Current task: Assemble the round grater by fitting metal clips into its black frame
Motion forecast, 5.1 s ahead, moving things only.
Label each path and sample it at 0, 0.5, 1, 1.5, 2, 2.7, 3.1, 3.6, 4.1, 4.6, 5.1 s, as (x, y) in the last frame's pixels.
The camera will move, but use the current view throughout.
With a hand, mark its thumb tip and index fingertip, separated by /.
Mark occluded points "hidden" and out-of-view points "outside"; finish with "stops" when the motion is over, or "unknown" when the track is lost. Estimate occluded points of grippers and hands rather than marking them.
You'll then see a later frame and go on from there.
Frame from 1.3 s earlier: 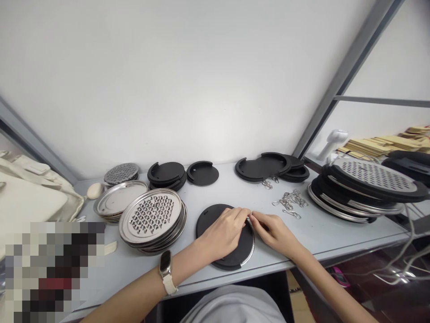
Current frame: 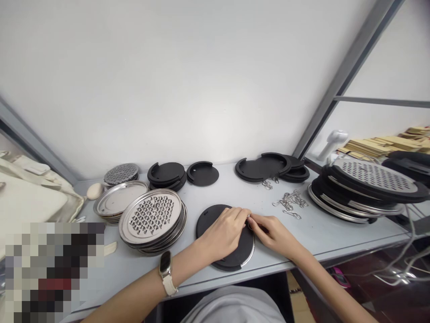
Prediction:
right hand: (249, 221)/(251, 232) (251, 220)/(254, 231) (250, 218)/(251, 229) (248, 220)/(249, 230) (248, 220)/(254, 232) (254, 217)/(262, 230) (248, 221)/(250, 231) (247, 221)/(249, 231) (248, 221)/(249, 230) (252, 218)/(261, 231) (248, 219)/(250, 229)

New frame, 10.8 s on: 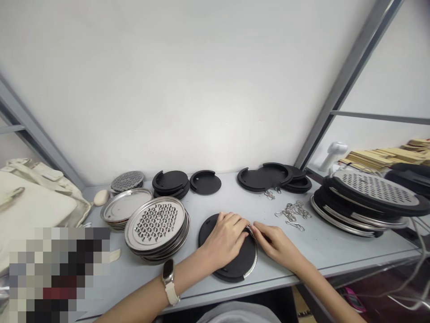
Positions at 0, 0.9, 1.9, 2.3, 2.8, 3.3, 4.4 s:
right hand: (252, 229)/(261, 242) (253, 227)/(262, 240) (251, 230)/(261, 243) (251, 230)/(260, 242) (250, 229)/(258, 241) (251, 229)/(258, 242) (253, 227)/(252, 233)

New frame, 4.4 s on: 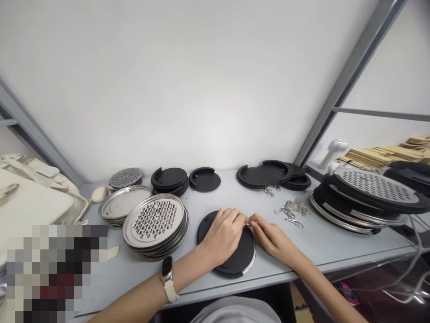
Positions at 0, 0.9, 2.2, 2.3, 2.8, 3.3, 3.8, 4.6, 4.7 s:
right hand: (252, 224)/(251, 230) (251, 226)/(253, 233) (250, 227)/(255, 237) stops

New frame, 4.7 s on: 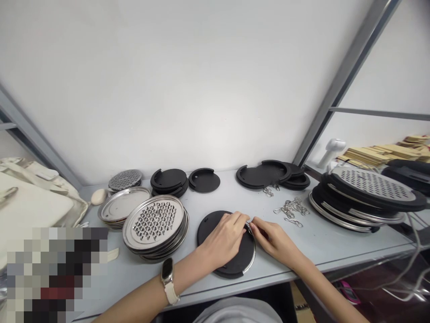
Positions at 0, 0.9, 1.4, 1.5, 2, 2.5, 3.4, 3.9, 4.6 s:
right hand: (251, 226)/(257, 237) (250, 227)/(253, 235) (250, 226)/(249, 232) (250, 226)/(252, 233) (250, 226)/(254, 235) (251, 225)/(258, 235) (251, 226)/(254, 235) stops

